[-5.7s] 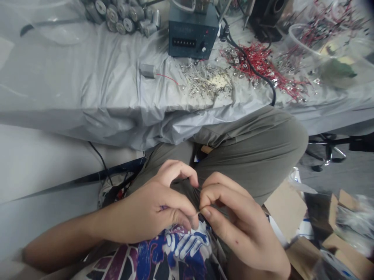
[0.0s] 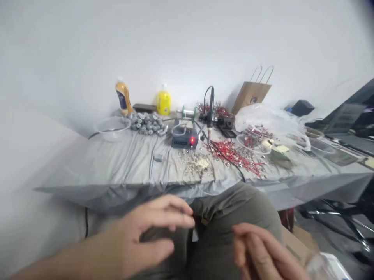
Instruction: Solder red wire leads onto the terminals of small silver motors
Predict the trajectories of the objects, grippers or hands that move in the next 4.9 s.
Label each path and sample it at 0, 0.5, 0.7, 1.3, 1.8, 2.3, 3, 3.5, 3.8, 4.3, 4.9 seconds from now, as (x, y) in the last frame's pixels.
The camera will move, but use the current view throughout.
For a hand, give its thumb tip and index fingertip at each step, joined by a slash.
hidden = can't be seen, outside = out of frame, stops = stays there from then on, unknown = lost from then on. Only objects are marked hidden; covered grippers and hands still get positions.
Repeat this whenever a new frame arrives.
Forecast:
white solder feed tube with metal nozzle: (178, 133) (178, 133) (178, 133) (182, 141) (182, 145) stops
left hand: (170, 247)/(196, 230) (178, 119)/(180, 116) (175, 122)/(178, 120) (185, 148)/(184, 144) (186, 153)/(182, 152) (185, 150)/(180, 151) (185, 152)/(183, 149) stops

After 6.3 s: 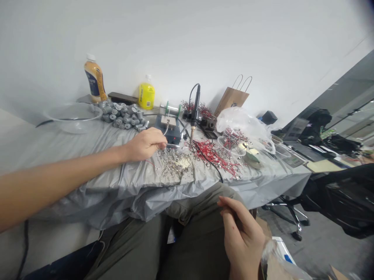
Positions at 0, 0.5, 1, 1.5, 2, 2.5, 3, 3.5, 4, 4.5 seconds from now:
small silver motor with red lead: hidden hidden hidden hidden (133, 156) (133, 156) (134, 156) (133, 155) (173, 161) (185, 156)
white solder feed tube with metal nozzle: (165, 142) (166, 142) (165, 143) (165, 139) (160, 129) stops
left hand: (168, 150)/(166, 147) (169, 151)/(166, 147) (170, 150)/(166, 147) (169, 142)/(166, 141) (160, 119)/(161, 121) (133, 155)/(142, 149) (131, 156)/(142, 154) (133, 159)/(139, 153) (174, 168)/(173, 161) (187, 155)/(185, 151)
right hand: (226, 207)/(220, 202) (226, 208)/(220, 201) (227, 208)/(220, 201) (226, 207)/(220, 202) (242, 170)/(237, 166) (227, 140)/(230, 139) (239, 128)/(243, 129) (261, 121)/(263, 126) (338, 124)/(337, 124) (232, 148)/(227, 148)

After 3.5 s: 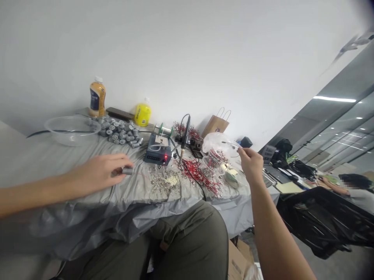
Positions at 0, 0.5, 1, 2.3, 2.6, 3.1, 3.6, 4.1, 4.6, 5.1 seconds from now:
small silver motor with red lead: (127, 171) (163, 179) (173, 174) (172, 167) (174, 165) (173, 165) stops
left hand: (126, 175)/(132, 170) (163, 184)/(163, 178) (175, 173)/(174, 169) (175, 169)/(173, 164) (177, 169)/(174, 161) (177, 169)/(174, 162) (175, 168)/(172, 163) (174, 167)/(172, 162) (173, 165)/(172, 162) (173, 163)/(172, 162)
right hand: (235, 147)/(236, 151) (268, 160)/(270, 159) (211, 169)/(208, 168) (197, 171)/(193, 170) (194, 172)/(190, 170) (211, 161)/(209, 161) (226, 143)/(229, 145) (222, 151)/(225, 152) unknown

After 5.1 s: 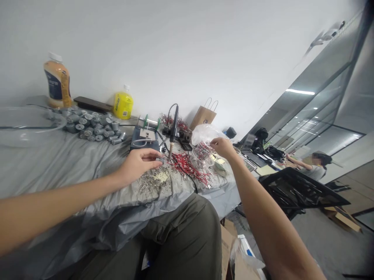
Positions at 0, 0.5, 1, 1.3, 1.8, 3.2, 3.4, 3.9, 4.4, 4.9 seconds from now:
thin dark wire lead: hidden hidden hidden hidden (216, 141) (193, 157) (185, 166) (184, 162) (180, 161) (178, 178)
left hand: (163, 158)/(161, 157) (164, 162)/(162, 158) (166, 163)/(162, 158) (165, 164)/(161, 159) (163, 158)/(162, 158) (165, 161)/(163, 159) (167, 166)/(164, 159) stops
right hand: (208, 144)/(211, 142) (211, 146)/(213, 145) (211, 140)/(214, 139) (215, 138)/(218, 139) (216, 138)/(218, 139) (197, 160)/(193, 155) (189, 166)/(185, 164) (188, 159)/(187, 160) (184, 161)/(180, 160) (180, 165)/(177, 166)

